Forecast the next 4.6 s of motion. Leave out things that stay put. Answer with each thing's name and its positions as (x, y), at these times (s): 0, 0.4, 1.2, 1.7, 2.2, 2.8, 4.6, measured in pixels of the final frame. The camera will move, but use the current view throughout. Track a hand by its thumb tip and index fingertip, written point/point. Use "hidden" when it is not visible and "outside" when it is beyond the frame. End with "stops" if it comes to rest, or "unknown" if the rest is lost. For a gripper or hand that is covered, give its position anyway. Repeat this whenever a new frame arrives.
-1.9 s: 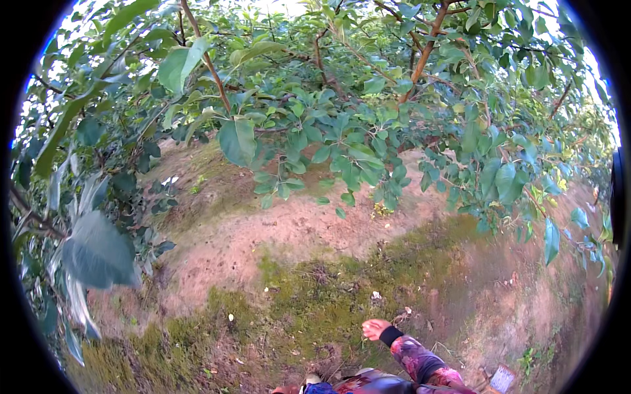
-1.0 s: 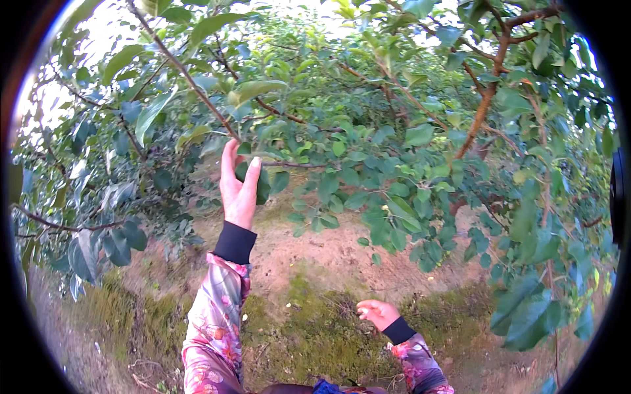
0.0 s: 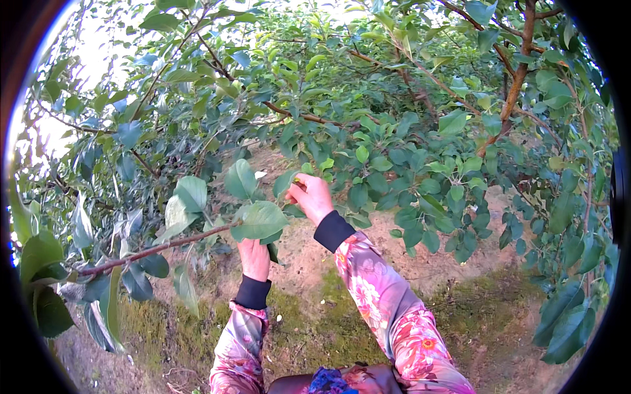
reddish-brown apple branch with broad leaves: (225, 228) (240, 246) (235, 287) (225, 283) (230, 285) (233, 264) hidden
left hand: (257, 223)/(263, 216) (268, 234)/(268, 223) (282, 246)/(281, 239) (277, 245)/(276, 239) (277, 244)/(280, 241) (275, 242)/(274, 235) (318, 367)/(317, 362)
right hand: (287, 186)/(284, 185) (291, 193)/(289, 183) (290, 102)/(287, 94) (309, 104)/(306, 103) (300, 103)/(304, 100) (300, 130)/(306, 130) unknown

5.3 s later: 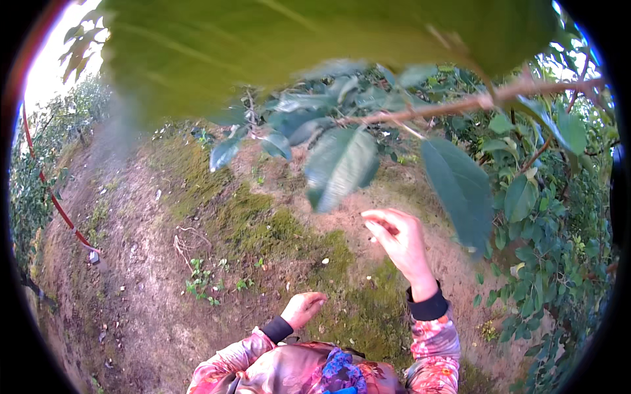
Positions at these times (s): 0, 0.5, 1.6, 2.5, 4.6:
short twig with dark green leaves: (252, 126) (252, 126) (265, 136) hidden hidden
left hand: (323, 304)/(326, 300) (262, 295)/(265, 292) (245, 303)/(247, 300) (209, 191)/(212, 187) (217, 171)/(221, 167)
right hand: (376, 226)/(372, 221) (256, 162)/(275, 143) (285, 164)/(295, 148) (346, 182)/(358, 172) (222, 158)/(224, 158)

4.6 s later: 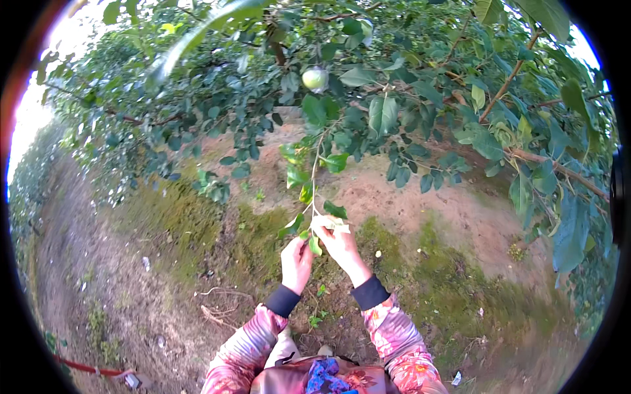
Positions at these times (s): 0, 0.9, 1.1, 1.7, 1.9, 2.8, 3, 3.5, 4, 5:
long thin twig with sparse leaves: (314, 182) (330, 183) (336, 190) (333, 191) (333, 192) (343, 204) (339, 199) (328, 198) (324, 193) (323, 202)
left hand: (308, 245)/(311, 236) (306, 259)/(311, 253) (291, 221)/(291, 212) (295, 190)/(297, 179) (303, 174)/(304, 165) (329, 178)/(328, 187) (331, 183)/(331, 185) (317, 174)/(323, 170) (327, 180)/(331, 175) (322, 185)/(326, 179)
right hand: (315, 224)/(314, 222) (319, 238)/(317, 236) (328, 244)/(325, 241) (329, 248)/(326, 246) (334, 250)/(331, 247) (339, 256)/(339, 253) (333, 255)/(333, 253) (320, 253)/(323, 250) stops

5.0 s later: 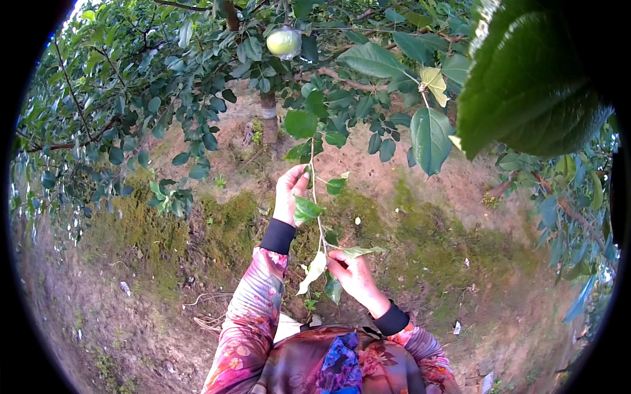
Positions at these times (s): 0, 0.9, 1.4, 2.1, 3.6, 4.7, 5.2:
long thin twig with sparse leaves: (315, 197) (342, 164) (351, 161) (313, 192) (285, 161) hidden hidden
left hand: (308, 174)/(312, 167) (232, 204)/(230, 204) (182, 224)/(178, 212) (236, 245)/(238, 239) (275, 233)/(279, 235) (235, 218)/(245, 215) (208, 207)/(216, 207)
right hand: (327, 262)/(325, 260) (358, 250)/(354, 250) (335, 259)/(330, 258) (289, 266)/(288, 262) (306, 298)/(305, 291) (334, 260)/(334, 255) unknown

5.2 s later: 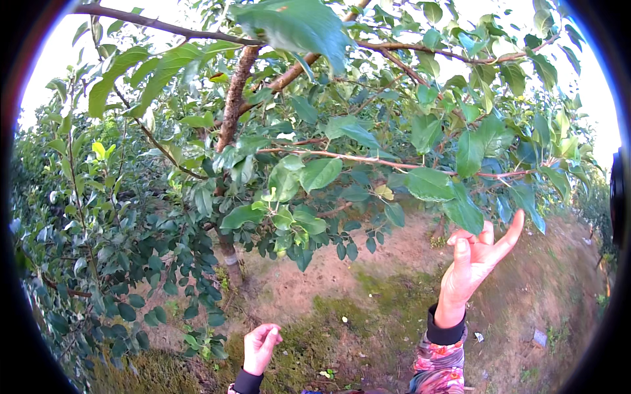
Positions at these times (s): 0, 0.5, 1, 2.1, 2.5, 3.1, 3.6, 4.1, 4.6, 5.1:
slender pinkish leafy apple branch: (404, 166) (418, 205) (404, 209) (435, 174) (435, 174) (460, 177) (475, 179) (455, 206) hidden hidden
left hand: (275, 331)/(279, 329) (285, 323)/(288, 321) (312, 325)/(314, 323) (291, 346)/(294, 343) (343, 355)/(344, 351) (482, 120)/(478, 97) (480, 213)/(505, 200) (470, 226)/(481, 214) unknown
right hand: (458, 238)/(504, 209) (426, 268)/(429, 263) (418, 285)/(422, 277) (499, 238)/(544, 215) (488, 257)/(489, 258) outside outside (520, 307)/(534, 287) (440, 352)/(438, 349) (471, 347)/(469, 348)

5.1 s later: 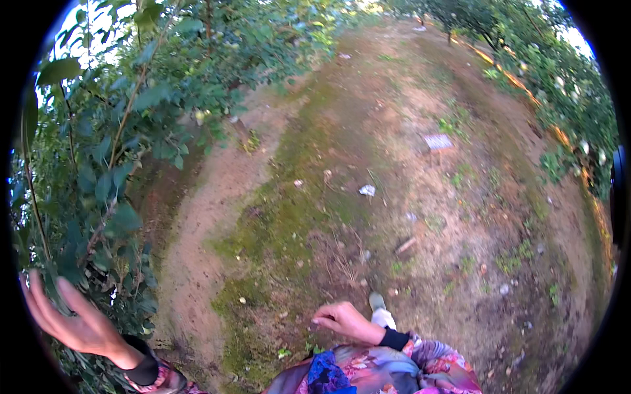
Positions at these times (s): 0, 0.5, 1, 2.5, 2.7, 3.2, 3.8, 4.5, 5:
apple branch with leafy tip cluster: hidden (291, 11) (291, 11) (291, 11) (291, 20) (294, 39) (262, 30) hidden hidden
left hand: (51, 282)/(32, 270) (292, 134)/(292, 114) (302, 92)/(302, 81) (295, 84)/(293, 75) (287, 74)/(286, 71) (284, 77)/(281, 69) (164, 95)/(151, 95) (158, 125)/(152, 125) (347, 102)/(345, 90)
right hand: (316, 321)/(317, 320) (372, 222)/(373, 224) (365, 210)/(363, 213) (321, 63)/(329, 48) (315, 63)/(316, 62) (340, 67)/(335, 71) (336, 86)/(333, 91) (328, 120)/(324, 124) (376, 95)/(378, 73)

